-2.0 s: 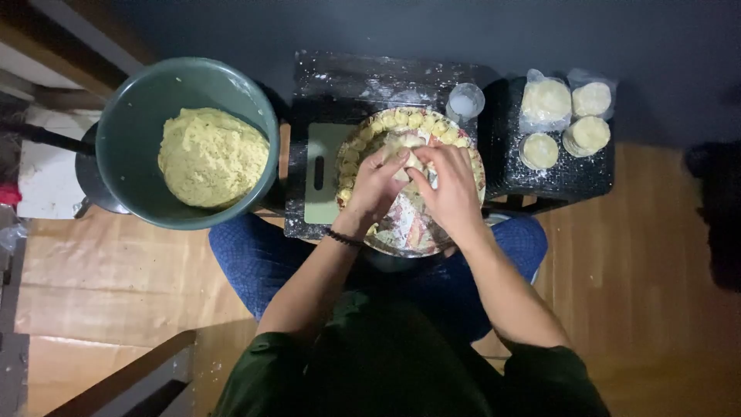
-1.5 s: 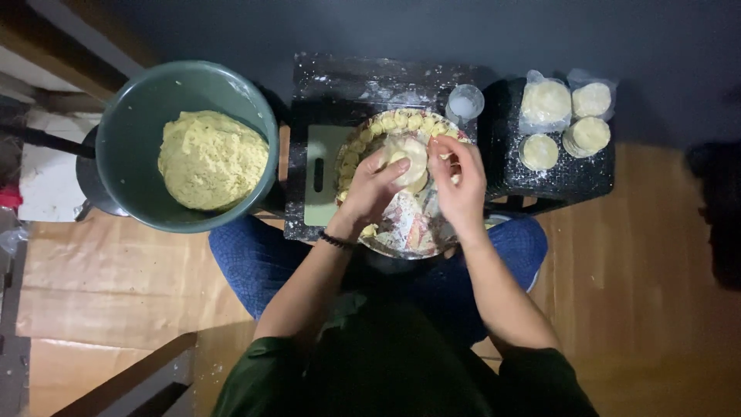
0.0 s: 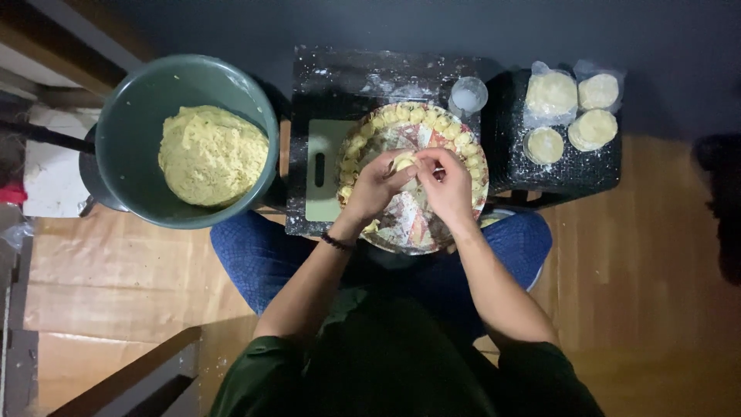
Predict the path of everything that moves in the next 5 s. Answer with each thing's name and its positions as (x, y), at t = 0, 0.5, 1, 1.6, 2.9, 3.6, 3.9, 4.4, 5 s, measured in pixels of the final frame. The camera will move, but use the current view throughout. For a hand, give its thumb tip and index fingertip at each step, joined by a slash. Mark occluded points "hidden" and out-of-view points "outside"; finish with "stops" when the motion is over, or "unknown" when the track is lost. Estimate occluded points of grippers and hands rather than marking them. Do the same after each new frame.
left hand: (417, 165)/(410, 151) (401, 151)/(399, 145) (412, 166)/(406, 150) (412, 167)/(402, 150) (408, 163)/(403, 151) (405, 165)/(399, 149) (410, 170)/(407, 157) stops
right hand: (420, 165)/(417, 156) (416, 165)/(419, 158) (418, 167)/(416, 158) (414, 170)/(417, 161) (419, 173)/(418, 158) (420, 177)/(421, 165) (414, 170)/(415, 165) (417, 176)/(414, 163) (415, 182)/(416, 168)

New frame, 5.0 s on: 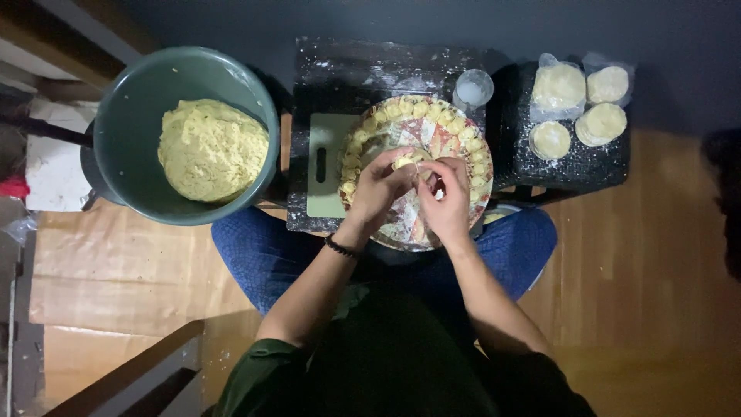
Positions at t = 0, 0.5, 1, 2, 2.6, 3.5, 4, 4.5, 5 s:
small pleated dumpling: (408, 161) (419, 171) (418, 171) (410, 186) (403, 188) (402, 182) (391, 176) (399, 181) (404, 183)
left hand: (415, 165)/(409, 148) (417, 194)/(416, 150) (426, 194)/(421, 151) (432, 202)/(433, 167) (433, 191)/(429, 178) (432, 176)/(422, 172) (424, 170)/(410, 168) (439, 191)/(427, 176) (439, 182)/(419, 175)
right hand: (421, 176)/(422, 162) (434, 172)/(435, 165) (429, 180)/(432, 169) (430, 187)/(422, 177) (417, 191)/(413, 174) (406, 180)/(411, 164) (426, 173)/(415, 174) (419, 188)/(405, 175) (408, 182)/(417, 160)

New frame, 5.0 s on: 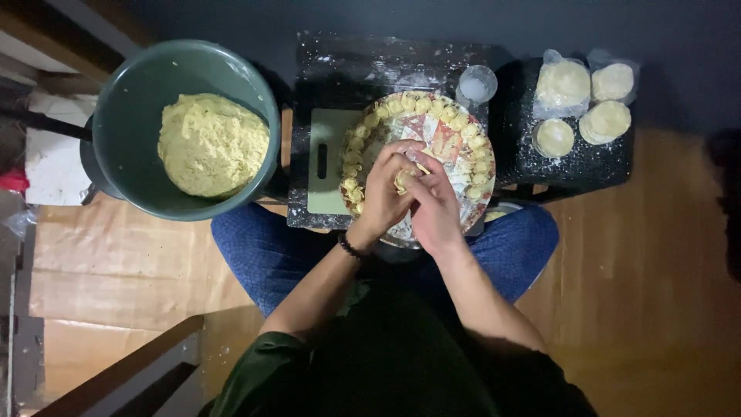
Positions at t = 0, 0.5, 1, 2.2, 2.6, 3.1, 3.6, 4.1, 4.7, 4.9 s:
small pleated dumpling: (404, 181) (402, 181) (396, 176) (404, 182) (413, 187) (451, 201) (479, 211) (475, 212) (476, 190) (476, 190)
left hand: (439, 180)/(418, 173) (433, 177)/(413, 174) (432, 180)/(417, 169) (436, 197)/(422, 181) (445, 197)/(433, 189) (478, 210)/(452, 205) (458, 206)/(451, 200) (465, 210)/(463, 202) (449, 202)/(452, 188) (350, 158)/(353, 148)
right hand: (408, 180)/(417, 158) (405, 179)/(414, 159) (429, 185)/(419, 174) (450, 172)/(421, 168) (464, 180)/(440, 195) (444, 235)/(447, 218) (469, 218)/(485, 205) (465, 220)/(498, 203) (478, 202)/(483, 194) (475, 201)/(481, 193)

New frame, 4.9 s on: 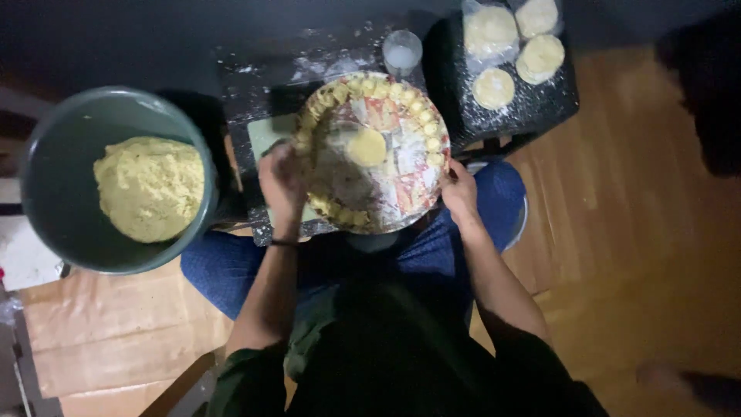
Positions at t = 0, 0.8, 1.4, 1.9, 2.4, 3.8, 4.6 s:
round patterned tray: (372, 153) (344, 154) (338, 146) stops
round dumpling wrapper: (366, 147) (366, 147) (348, 140) (374, 118) (376, 140) (383, 133) (383, 132)
left hand: (295, 158)/(296, 147) (279, 202)/(272, 200) (340, 190)/(336, 174) (352, 180)/(342, 162) (341, 135)/(330, 115) (342, 138)/(342, 126) (346, 141)/(341, 127)
right hand: (438, 172)/(443, 162) (417, 144)/(420, 131) (329, 159)/(333, 150) (370, 103)/(373, 110) (362, 137)/(363, 118) (355, 140)/(357, 136) (369, 139)/(369, 139)

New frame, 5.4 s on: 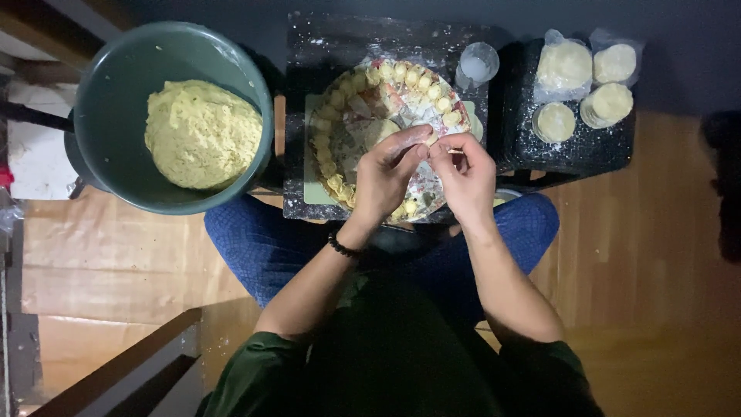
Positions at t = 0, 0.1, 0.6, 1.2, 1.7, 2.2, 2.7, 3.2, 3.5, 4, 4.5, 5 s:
round dumpling wrapper: (430, 140) (429, 140) (428, 150) (416, 148) (411, 159) (388, 139) (172, 126) (166, 139) (175, 137) (168, 138) stops
left hand: (428, 147)/(429, 126) (429, 150)/(428, 129) (417, 149)/(413, 134) (400, 146)/(395, 134) (382, 119)/(419, 124) (378, 133)/(389, 123) (141, 118)/(156, 102) (149, 145)/(153, 125) (155, 139)/(156, 129) (148, 134)/(148, 121) (150, 134)/(153, 128) (136, 142)/(146, 124)
right hand: (435, 149)/(434, 149) (436, 148)/(436, 148) (447, 142)/(444, 147) (430, 142)/(433, 128) (422, 149)/(423, 136) (384, 169)/(382, 132) (261, 144)/(242, 113) (252, 151)/(246, 110) (228, 126)/(239, 118) (231, 136)/(226, 124) (252, 122)/(249, 113) (221, 99)/(206, 90)

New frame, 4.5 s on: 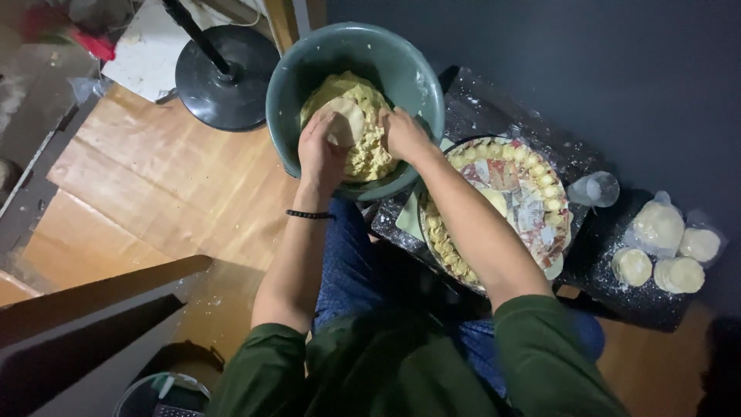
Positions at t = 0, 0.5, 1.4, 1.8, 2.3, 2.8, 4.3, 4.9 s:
round dumpling wrapper: (343, 120) (344, 122) (342, 120) (343, 122) (348, 124) (458, 138) (529, 183) (521, 179)
small lump of yellow filling: hidden (426, 137) hidden hidden hidden (560, 223) (561, 216) hidden
left hand: (334, 112)/(337, 108) (324, 115)/(336, 104) (338, 117)/(335, 103) (336, 117)/(335, 103) (342, 112)/(342, 102) (456, 126)/(451, 129) (532, 168)/(537, 163) (508, 141)/(515, 151)
right hand: (382, 133)/(384, 125) (412, 112)/(402, 100) (389, 144)/(390, 110) (391, 127)/(387, 118) (460, 113)/(452, 141) (566, 207)/(556, 212) (553, 208)/(549, 201) (587, 199)/(573, 208)

